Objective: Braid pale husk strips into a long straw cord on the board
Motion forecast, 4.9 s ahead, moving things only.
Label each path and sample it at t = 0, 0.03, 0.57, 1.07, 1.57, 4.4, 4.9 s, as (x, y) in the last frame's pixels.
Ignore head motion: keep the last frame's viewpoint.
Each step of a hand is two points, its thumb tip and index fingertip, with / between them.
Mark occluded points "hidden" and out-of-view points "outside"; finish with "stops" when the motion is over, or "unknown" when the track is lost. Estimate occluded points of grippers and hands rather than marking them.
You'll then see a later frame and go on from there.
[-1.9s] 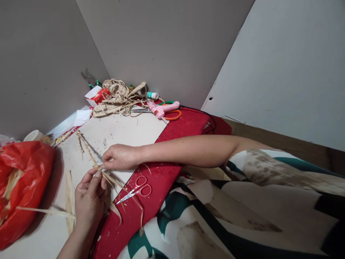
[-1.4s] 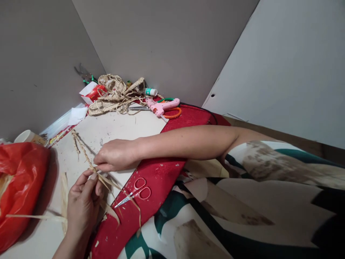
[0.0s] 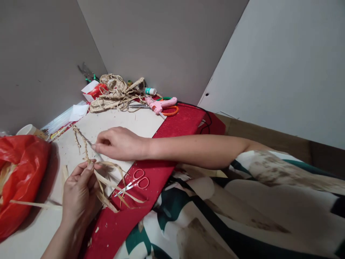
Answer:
braided straw cord: (86, 151) (86, 151) (88, 150) (90, 149) (92, 146) (94, 148) (93, 151)
left hand: (97, 165)/(94, 167) (97, 165)/(94, 166) (99, 166)/(96, 164) (99, 170)/(96, 166) (111, 171)/(99, 163) (109, 171)/(108, 174) (114, 187)/(110, 186)
right hand: (91, 154)/(102, 159) (91, 154)/(102, 159) (92, 172)/(106, 171) (98, 169)/(102, 176) (98, 172)/(108, 170) (105, 168)/(115, 169) (103, 171)/(108, 178)

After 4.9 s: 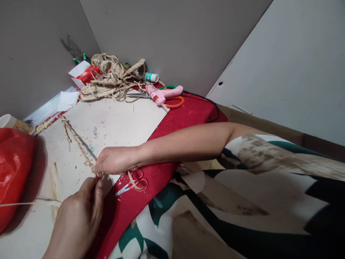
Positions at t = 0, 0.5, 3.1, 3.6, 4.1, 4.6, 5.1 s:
thin pale husk strip: (26, 204) (26, 204) (26, 204) (54, 211) (46, 236) (18, 244) outside
right hand: (95, 173)/(102, 181) (93, 179)/(96, 181) (96, 171)/(108, 173) stops

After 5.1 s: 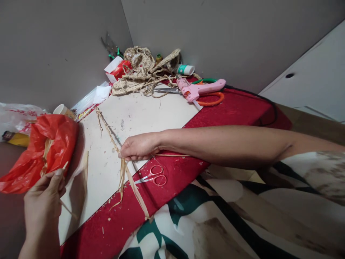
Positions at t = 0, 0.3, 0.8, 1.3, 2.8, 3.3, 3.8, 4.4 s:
thin pale husk strip: (64, 203) (110, 169) (113, 195) (104, 208) hidden hidden hidden hidden
left hand: (66, 170)/(63, 174) (112, 168)/(109, 171) (119, 166)/(116, 170) (120, 163)/(118, 165) (129, 165)/(125, 164) (132, 167)/(127, 161) (128, 167)/(123, 157) (128, 164)/(129, 161)
right hand: (119, 157)/(129, 159) (119, 158)/(128, 160) (118, 157)/(128, 162) (116, 159)/(128, 163) (122, 165)/(131, 175) (125, 163)/(132, 169) (123, 164)/(129, 170) (121, 163)/(126, 166)

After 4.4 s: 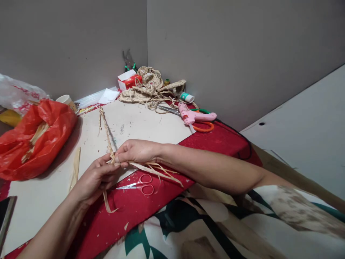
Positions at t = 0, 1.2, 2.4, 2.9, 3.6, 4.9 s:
left hand: (122, 165)/(123, 163) (117, 160)/(116, 169) (118, 164)/(115, 175) (115, 162)/(114, 174) (117, 163)/(117, 172) (114, 170)/(112, 182)
right hand: (116, 163)/(120, 166) (118, 163)/(120, 169) (123, 174)/(127, 179) (120, 175)/(125, 181) (115, 206)/(123, 203) (116, 166)/(117, 174)

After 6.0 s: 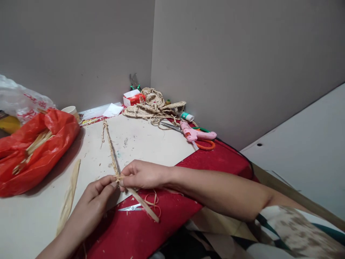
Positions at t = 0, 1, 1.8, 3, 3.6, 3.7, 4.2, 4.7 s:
left hand: (121, 182)/(124, 188) (118, 180)/(112, 199) (125, 184)/(126, 186) (114, 193)/(115, 198) (122, 184)/(124, 193) (125, 186)/(122, 199) (122, 185)/(118, 202) (123, 185)/(117, 202)
right hand: (121, 185)/(123, 193) (124, 197)/(132, 204) (115, 183)/(126, 192) (120, 187)/(124, 194) (125, 190)/(129, 197) (126, 188)/(132, 195) (127, 189)/(136, 195) (124, 204)/(132, 210)

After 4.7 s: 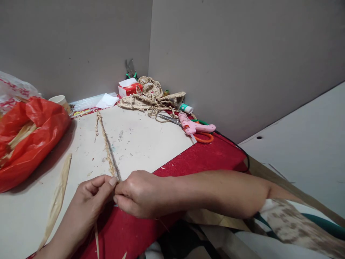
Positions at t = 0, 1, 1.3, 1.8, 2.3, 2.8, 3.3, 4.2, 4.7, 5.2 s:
wide pale husk strip: (58, 199) (58, 199) (58, 199) (58, 199) (66, 201) (72, 203) (103, 215) (109, 203) (43, 197) (8, 152)
left hand: (116, 181)/(111, 199) (118, 186)/(118, 190) (120, 186)/(117, 192) (117, 202)/(118, 204) (77, 165)/(73, 168) (87, 167)/(81, 164) (108, 185)/(105, 178) (108, 197)/(104, 195) unknown
right hand: (118, 200)/(126, 207) (111, 186)/(126, 189) (116, 181)/(130, 184) (111, 184)/(115, 194) (113, 185)/(115, 194) (112, 184)/(113, 190) (106, 185)/(119, 186) (114, 180)/(120, 180) (119, 185)/(127, 185) (110, 184)/(122, 185)

